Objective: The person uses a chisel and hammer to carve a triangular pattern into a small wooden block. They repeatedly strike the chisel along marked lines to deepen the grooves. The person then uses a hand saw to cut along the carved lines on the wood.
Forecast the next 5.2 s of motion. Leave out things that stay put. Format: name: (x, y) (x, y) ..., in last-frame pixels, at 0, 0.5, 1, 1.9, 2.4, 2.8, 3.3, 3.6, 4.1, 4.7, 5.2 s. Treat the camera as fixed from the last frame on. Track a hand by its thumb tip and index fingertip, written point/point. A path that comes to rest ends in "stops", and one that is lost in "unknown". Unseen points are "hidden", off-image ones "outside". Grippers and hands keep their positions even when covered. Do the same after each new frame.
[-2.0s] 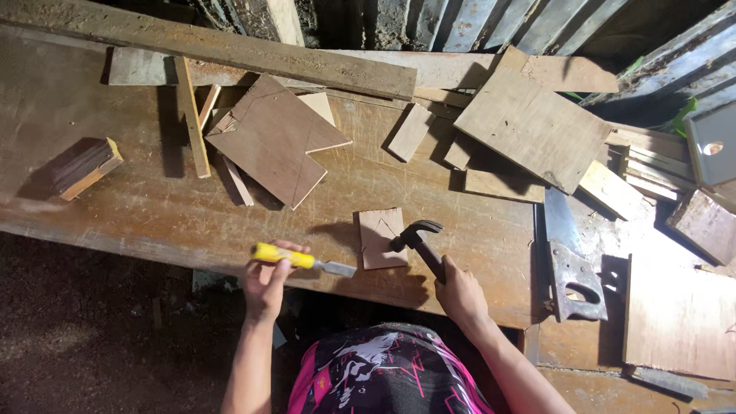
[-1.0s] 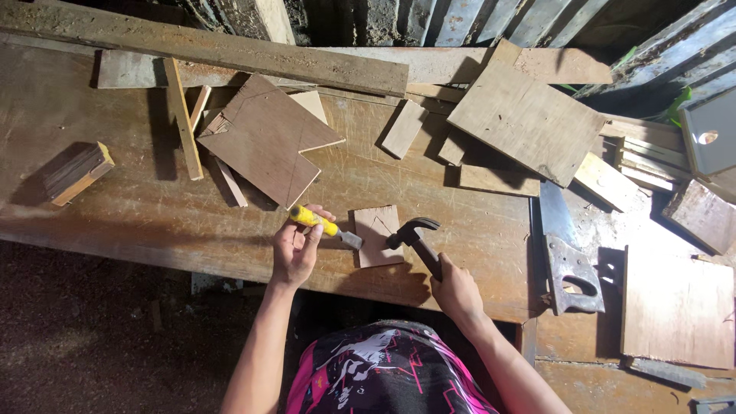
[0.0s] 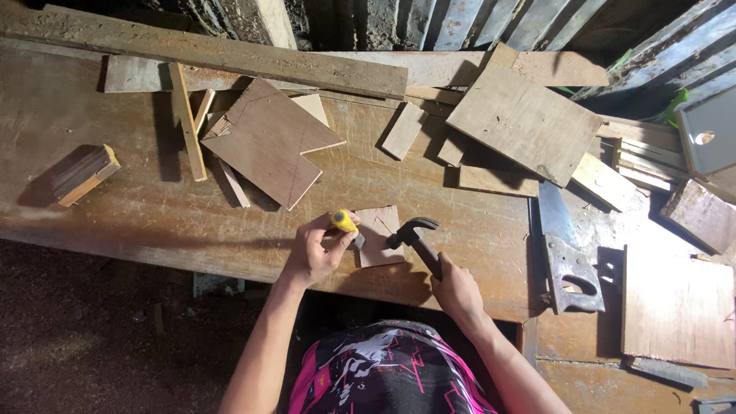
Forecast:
yellow-handled chisel: (348, 227) (355, 228) (348, 228) (364, 235) (370, 237) (368, 240) (371, 228) (373, 231) (369, 242) (401, 294) (340, 226)
claw hammer: (428, 255) (427, 258) (432, 239) (455, 241) (469, 240) (450, 257) (459, 236) (443, 255) (427, 275) stops
left hand: (353, 233)/(352, 220) (361, 239)/(358, 229) (355, 238)/(352, 227) (369, 242)/(369, 228) (375, 246)/(376, 229) (374, 243)/(372, 227) (377, 244)/(378, 225) (377, 243)/(374, 227) (373, 249)/(373, 234) (418, 315)/(431, 304) (345, 230)/(343, 217)
right hand: (433, 278)/(440, 253) (432, 277)/(437, 260) (439, 261)/(444, 241) (451, 238)/(456, 231) (466, 242)/(471, 243) (456, 251)/(462, 247) (459, 246)/(465, 239) (450, 271)/(455, 253) (435, 291)/(439, 272) (436, 296)/(441, 280) (435, 294)/(440, 279)

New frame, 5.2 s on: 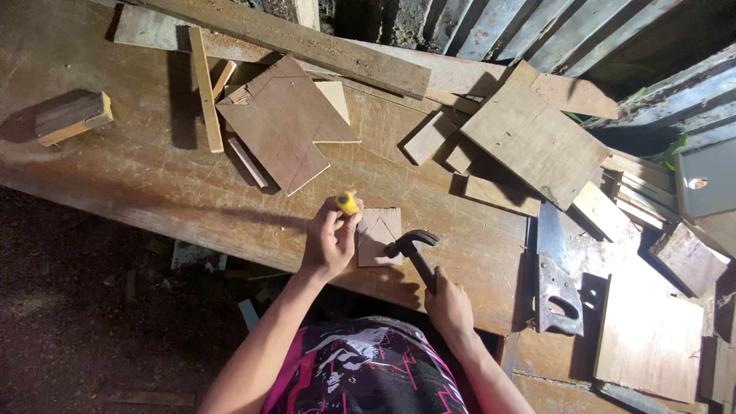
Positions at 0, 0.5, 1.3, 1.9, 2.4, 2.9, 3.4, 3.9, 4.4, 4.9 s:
yellow-handled chisel: (351, 210) (351, 208) (314, 208) (362, 214) (389, 218) (392, 219) (389, 221) (391, 228) (393, 215) (392, 234)
claw hammer: (423, 270) (424, 270) (424, 272) (445, 249) (500, 239) (512, 233) (508, 242) (529, 232) (476, 263) (434, 287)
left hand: (355, 215)/(354, 201) (355, 212)/(354, 205) (297, 199)/(296, 187) (370, 219)/(361, 210) (393, 229)/(386, 217) (393, 229)/(384, 227) (391, 230)/(387, 220) (396, 235)/(393, 218) (391, 228)/(386, 216) (398, 247)/(402, 228)
right hand: (428, 289)/(435, 275) (427, 289)/(434, 273) (428, 289)/(434, 268) (446, 271)/(455, 247) (487, 241)/(489, 232) (510, 242)/(512, 240) (502, 255)/(505, 252) (517, 249)/(532, 240) (473, 273)/(482, 254) (437, 306)/(443, 291)

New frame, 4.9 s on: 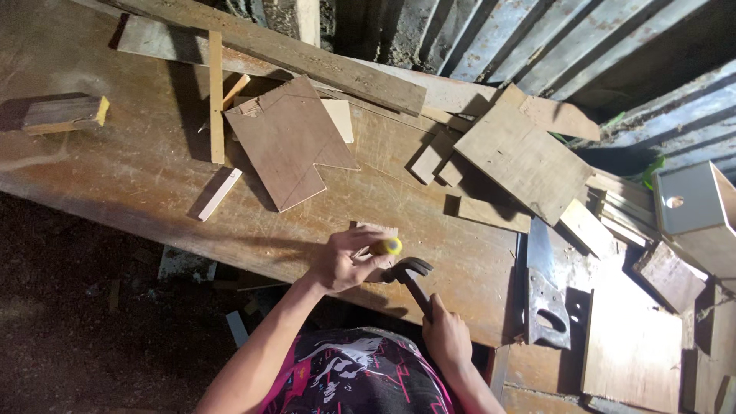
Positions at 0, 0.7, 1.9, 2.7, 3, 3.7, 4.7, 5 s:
yellow-handled chisel: (382, 247) (360, 217) (346, 221) (397, 239) (394, 241) (398, 237) (399, 247) (399, 248)
claw hammer: (422, 299) (421, 300) (419, 296) (540, 248) (481, 266) (561, 236) (545, 259) (481, 274)
left hand: (387, 259)/(391, 241) (362, 221)/(366, 210) (347, 219)/(347, 215) (397, 247)/(396, 228) (398, 250)/(400, 246) (399, 245)/(400, 235) (402, 253)/(401, 241) (402, 257)/(405, 242)
right hand: (426, 318)/(431, 303) (425, 318)/(432, 297) (424, 317)/(430, 297) (521, 255)/(537, 241) (493, 270)/(492, 276) (545, 248)/(554, 257) (530, 279)/(542, 262) (486, 274)/(495, 265)

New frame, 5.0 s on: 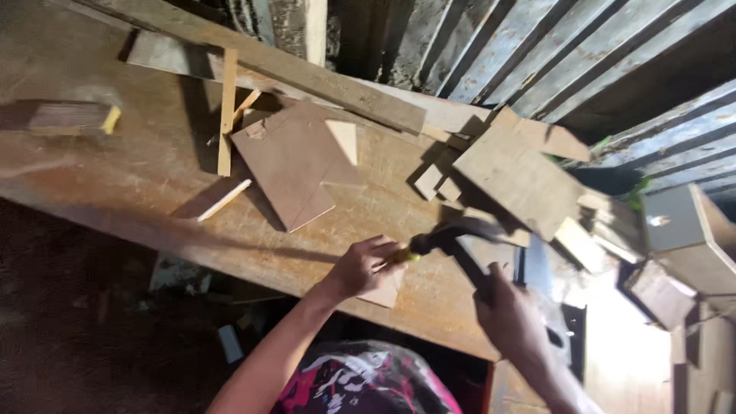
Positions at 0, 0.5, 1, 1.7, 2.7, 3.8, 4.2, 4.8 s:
yellow-handled chisel: (397, 258) (336, 239) (346, 231) (358, 233) (404, 247) (409, 253) (413, 253) (414, 245)
claw hammer: (478, 278) (435, 316) (432, 309) (436, 306) (485, 296) (519, 292) (486, 298) (500, 303)
left hand: (400, 266)/(403, 251) (327, 234)/(326, 222) (340, 225)/(338, 212) (359, 231)/(353, 222) (410, 257)/(410, 237) (415, 265)/(416, 247) (420, 267)/(421, 247) (416, 257)/(420, 244)
right hand: (483, 278)/(491, 269) (442, 338)/(447, 318) (438, 330)/(444, 307) (440, 328)/(446, 306) (476, 301)/(485, 295) (514, 307)/(517, 304) (483, 311)/(490, 306) (492, 314)/(502, 316)

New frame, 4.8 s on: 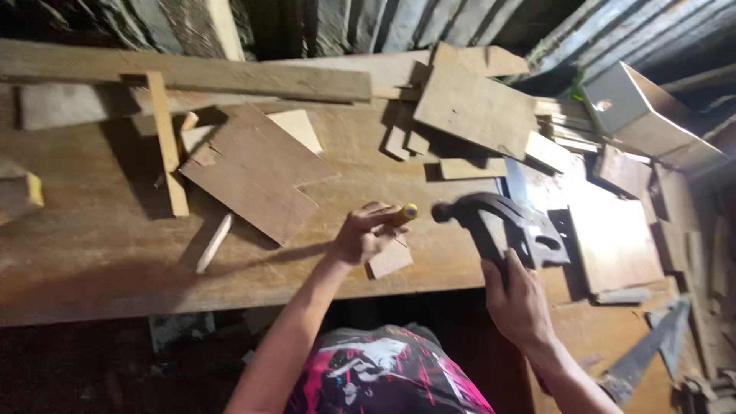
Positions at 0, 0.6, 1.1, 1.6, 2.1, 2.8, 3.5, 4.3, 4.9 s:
yellow-handled chisel: (396, 219) (338, 217) (314, 220) (303, 218) (313, 210) (351, 204) (358, 208) stops
claw hammer: (493, 253) (437, 290) (438, 291) (433, 287) (435, 285) (433, 284) (449, 264) (483, 275) (483, 275)
small wooden block with triangle marks: (388, 254) (388, 254) (388, 254) (388, 254) (388, 254) (388, 254) (388, 254) (409, 259) (412, 261)
hand saw with gray handle: (530, 213) (530, 213) (530, 213) (530, 213) (530, 213) (530, 213) (530, 213) (540, 225) (582, 251)
left hand: (401, 230)/(402, 216) (325, 213)/(306, 191) (292, 217)/(266, 205) (274, 216)/(245, 216) (290, 209)/(274, 204) (319, 197)/(324, 200) (344, 225)/(325, 201) (400, 279)/(364, 236) (401, 277)/(363, 240)
right hand: (488, 267)/(498, 264) (433, 303)/(440, 306) (432, 302)/(437, 301) (429, 297)/(434, 304) (428, 296)/(431, 302) (426, 292)/(430, 302) (436, 268)/(448, 268) (520, 269)/(535, 253) (581, 290)/(603, 291)

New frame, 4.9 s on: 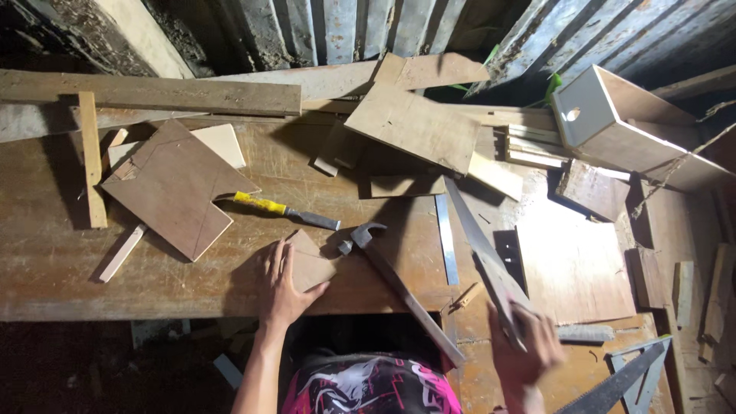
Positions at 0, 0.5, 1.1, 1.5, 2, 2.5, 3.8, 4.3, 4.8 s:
small wooden block with triangle marks: (306, 261) (240, 289) (230, 294) (235, 305) (223, 312) (225, 328) (258, 321) (343, 326) (385, 366)
hand saw with gray handle: (489, 265) (424, 265) (224, 282) (229, 285) (248, 297) (251, 319) (300, 283) (369, 301) outside
left hand: (326, 282)/(289, 242) (282, 290)/(222, 279) (232, 301)/(233, 302) (230, 304)/(224, 311) (215, 312)/(217, 319) (218, 319)/(226, 326) (255, 305)/(262, 310) (349, 306)/(349, 286) (386, 343)/(407, 323)
right hand: (494, 306)/(515, 309) (495, 304)/(495, 309) (301, 269)/(309, 263) (295, 262)/(301, 255) (305, 274)/(310, 266) (311, 302)/(317, 294) (382, 296)/(384, 300) (400, 382)/(395, 384) outside

